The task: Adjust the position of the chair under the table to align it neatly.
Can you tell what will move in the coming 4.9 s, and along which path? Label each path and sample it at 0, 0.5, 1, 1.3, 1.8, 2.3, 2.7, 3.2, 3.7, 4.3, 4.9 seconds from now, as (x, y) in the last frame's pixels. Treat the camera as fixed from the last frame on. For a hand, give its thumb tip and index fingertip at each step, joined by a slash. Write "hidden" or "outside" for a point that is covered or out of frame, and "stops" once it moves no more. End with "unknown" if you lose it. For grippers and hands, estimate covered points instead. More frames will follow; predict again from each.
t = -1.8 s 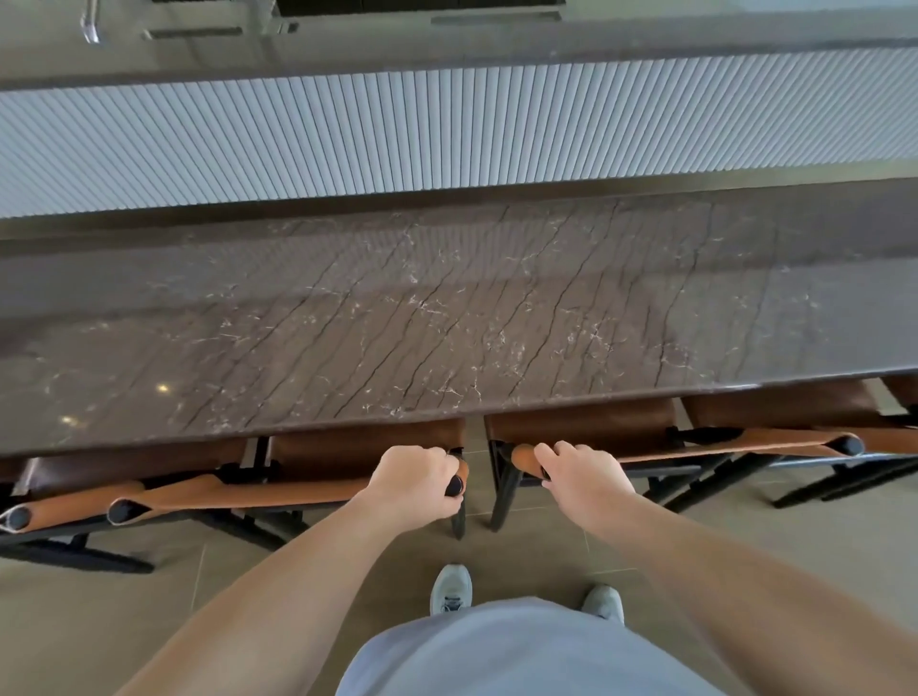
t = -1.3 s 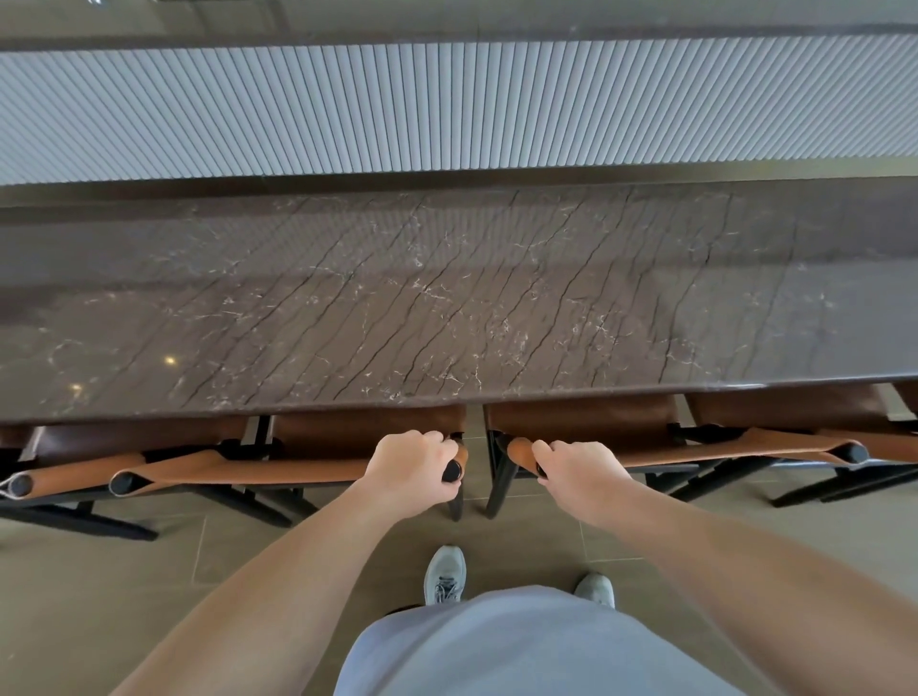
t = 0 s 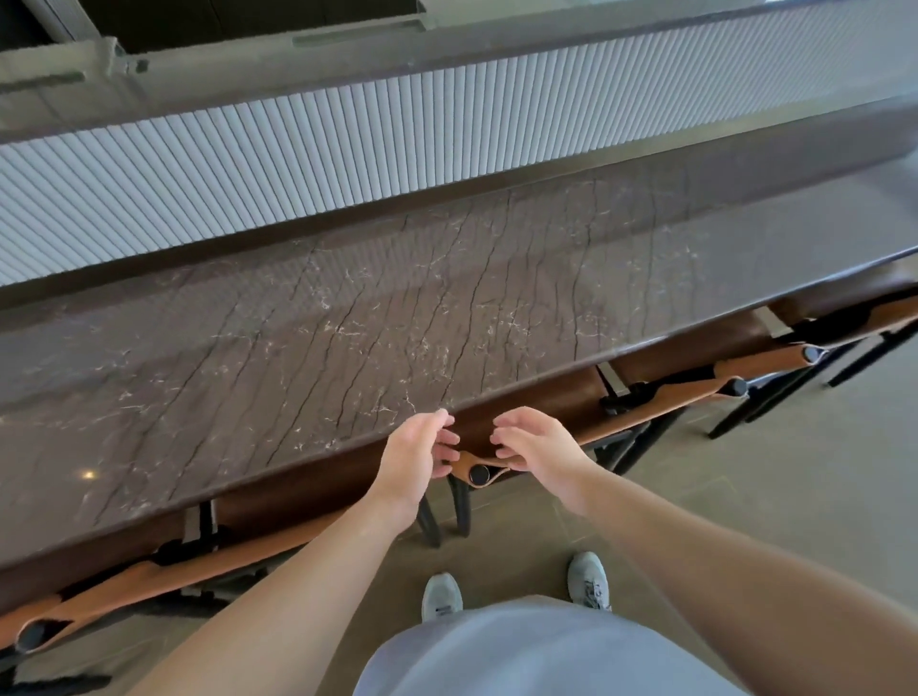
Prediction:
tan leather chair with black frame: (581, 423) (581, 423) (581, 423) (581, 423) (581, 423) (581, 423) (581, 423) (547, 435) (538, 435) (528, 441) (517, 430)
tan leather chair with black frame: (732, 362) (732, 362) (732, 362) (732, 362) (732, 362) (732, 362) (748, 358) (759, 353) (772, 353) (793, 345) (822, 335)
left hand: (440, 416)/(457, 426) (583, 410)/(591, 407) (823, 447)/(836, 446) (875, 424)/(878, 423) (824, 327)/(833, 323) (754, 311)/(758, 302) (762, 354)/(743, 350) (746, 377)/(727, 375) (749, 370)/(728, 368) (755, 369)/(736, 365) (790, 293)/(792, 297)
right hand: (498, 431)/(492, 425) (672, 430)/(658, 427) outside outside outside (839, 321)/(827, 316) (813, 361)/(784, 348) (801, 359)/(789, 351) (790, 362)/(779, 353) (800, 361)/(775, 348) (875, 313)/(858, 310)

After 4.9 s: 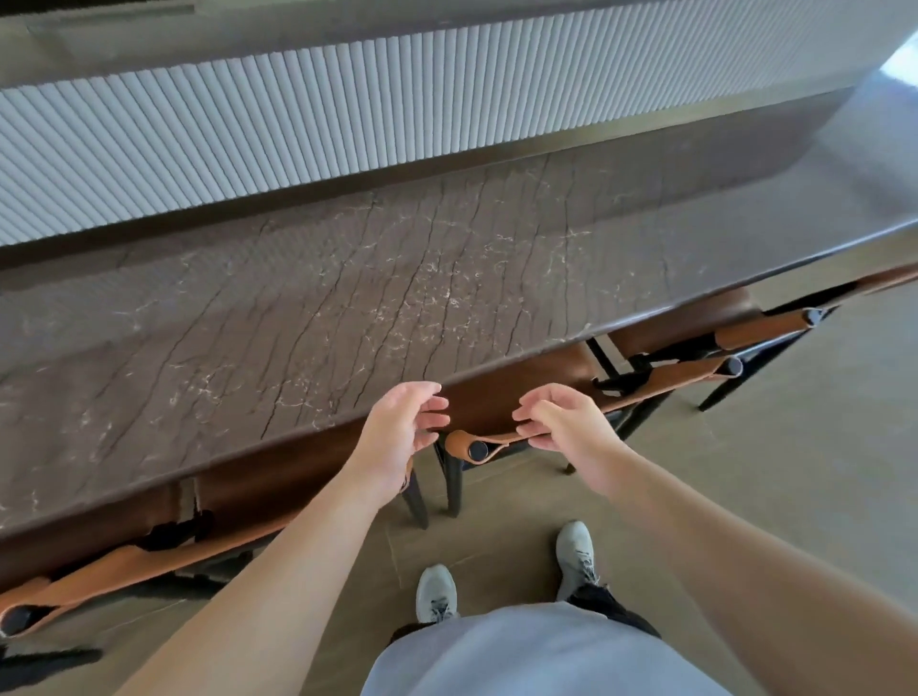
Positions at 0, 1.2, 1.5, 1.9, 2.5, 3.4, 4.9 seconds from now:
tan leather chair with black frame: (567, 402) (567, 402) (567, 402) (567, 402) (608, 384) (615, 382) (670, 357)
tan leather chair with black frame: (732, 330) (732, 330) (732, 330) (732, 330) (737, 320) (742, 323) (768, 320)
left hand: (428, 388)/(442, 390) (864, 361)/(869, 358) (847, 326)/(854, 323) (774, 293)/(782, 290) (752, 344)/(725, 336) (740, 356)/(721, 350) (754, 352)/(726, 342)
right hand: (536, 411)/(520, 406) outside outside (890, 297)/(877, 296) (827, 316)/(803, 309) (798, 323)/(789, 314) (799, 332)/(773, 318)

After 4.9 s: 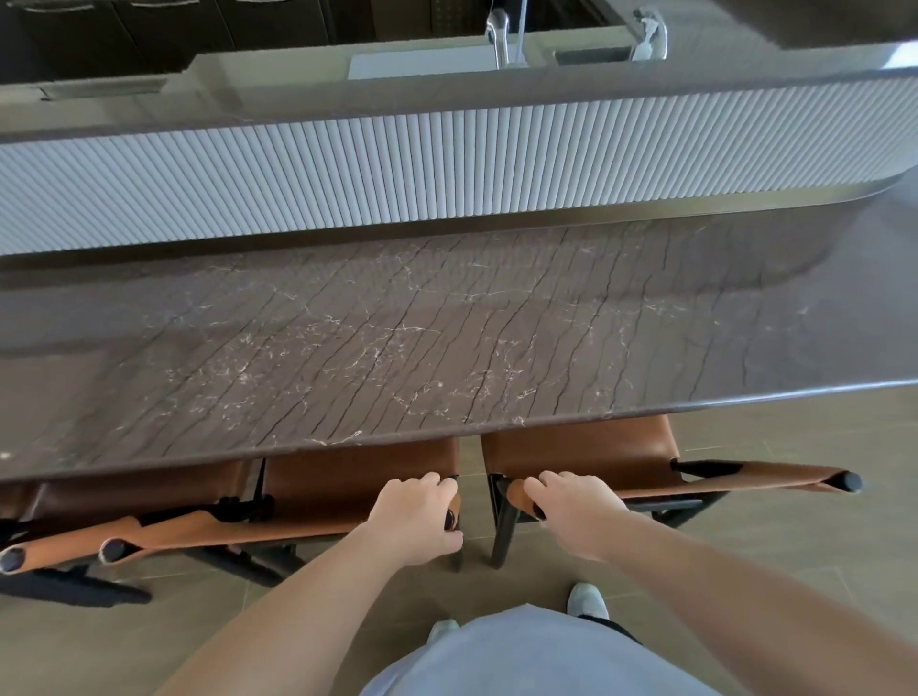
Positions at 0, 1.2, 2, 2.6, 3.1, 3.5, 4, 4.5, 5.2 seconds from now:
tan leather chair with black frame: (323, 509) (507, 597) hidden hidden hidden hidden hidden hidden hidden
tan leather chair with black frame: (638, 471) (660, 468) (660, 468) hidden hidden hidden hidden hidden hidden
left hand: (462, 524)/(446, 501) (786, 464)/(809, 473) outside outside outside outside outside outside outside
right hand: (549, 511)/(528, 485) outside/(896, 543) outside outside outside outside outside outside outside

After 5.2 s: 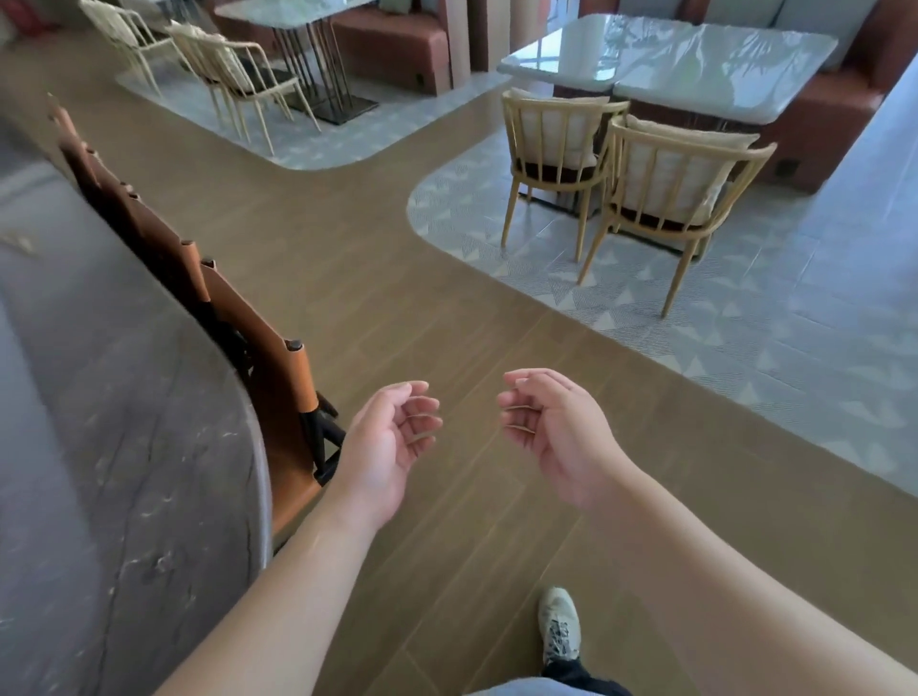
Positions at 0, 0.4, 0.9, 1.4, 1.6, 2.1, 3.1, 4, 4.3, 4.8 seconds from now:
left hand: (404, 390)/(426, 387) (422, 300)/(441, 293) (372, 231)/(387, 225) (312, 180)/(325, 176) (300, 182)/(312, 178) (301, 139)/(309, 135) (225, 157)/(228, 155) (154, 198)/(146, 195) (171, 218)/(167, 215) (187, 242)/(182, 261)
right hand: (519, 387)/(503, 378) (515, 289)/(504, 285) (431, 225)/(422, 220) (354, 164)/(345, 161) (343, 159)/(333, 156) (330, 126)/(323, 125) (245, 136)/(238, 137) (143, 179)/(142, 182) (148, 197)/(148, 198) (166, 227)/(162, 235)

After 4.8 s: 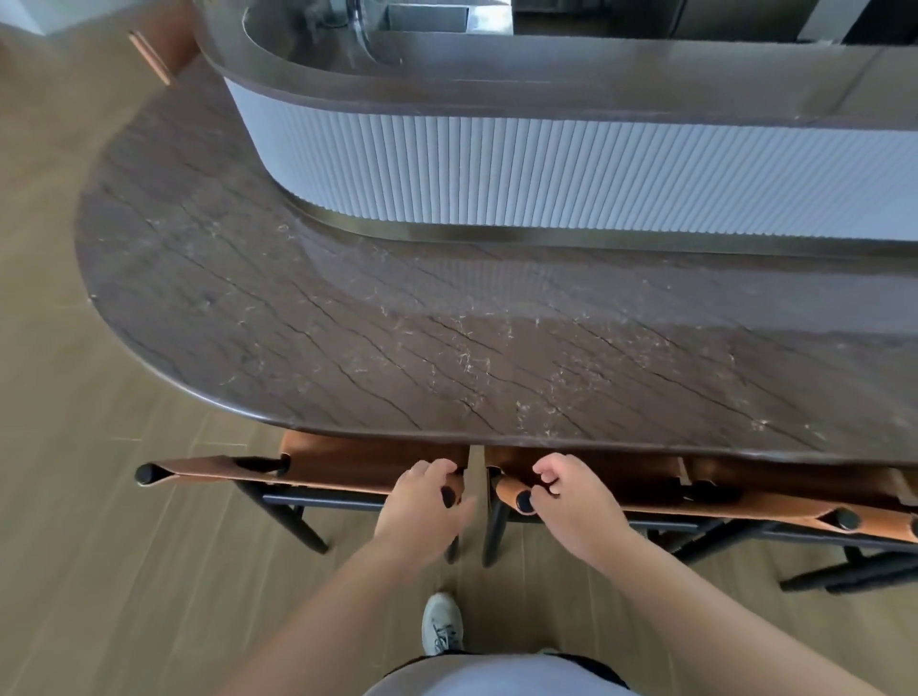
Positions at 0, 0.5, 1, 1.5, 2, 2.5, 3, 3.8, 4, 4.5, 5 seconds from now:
tan leather chair with black frame: (645, 495) (637, 497) (632, 496) (629, 493) (634, 493) (634, 493) (636, 494) (665, 506) stops
left hand: (473, 491)/(457, 466) (451, 503)/(445, 479) (450, 503)/(437, 490) (443, 504)/(429, 496) (454, 502)/(439, 499) (458, 503)/(446, 493) (492, 492)/(485, 466) (657, 475)/(664, 470) (789, 509)/(795, 505) (893, 527)/(899, 524) outside
right hand: (535, 484)/(531, 470) (523, 534)/(520, 506) (531, 522)/(524, 499) (523, 498)/(516, 483) (524, 499)/(518, 486) (521, 498)/(516, 487) (515, 499)/(514, 473) (803, 508)/(781, 498) outside/(901, 526) outside outside

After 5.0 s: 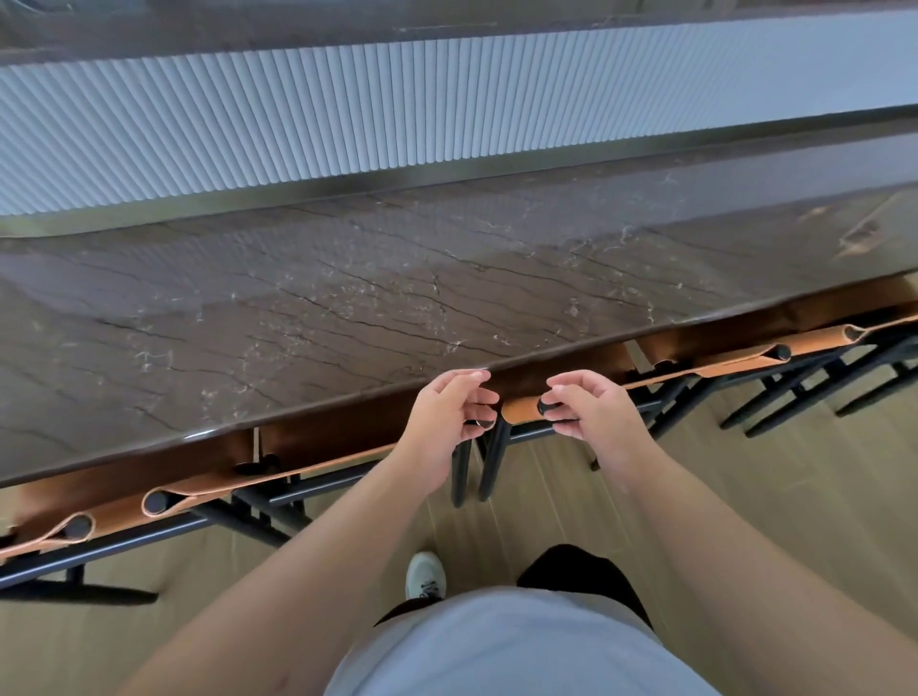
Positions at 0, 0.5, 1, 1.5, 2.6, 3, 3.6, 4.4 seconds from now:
tan leather chair with black frame: (323, 456) (323, 456) (352, 447) (340, 452) (315, 453) stops
tan leather chair with black frame: (624, 380) (624, 380) (601, 391) (606, 389) (628, 383) stops
left hand: (478, 379)/(490, 378) (483, 390)/(482, 386) (503, 415)/(493, 399) (498, 412)/(484, 399) (500, 362)/(511, 361) (547, 339)/(562, 344) (842, 391)/(837, 393) (865, 334)/(869, 339)
right hand: (556, 389)/(546, 384) (553, 407)/(546, 388) (538, 412)/(532, 390) (550, 438)/(547, 412) (590, 335)/(573, 333) (683, 354)/(662, 347) outside outside

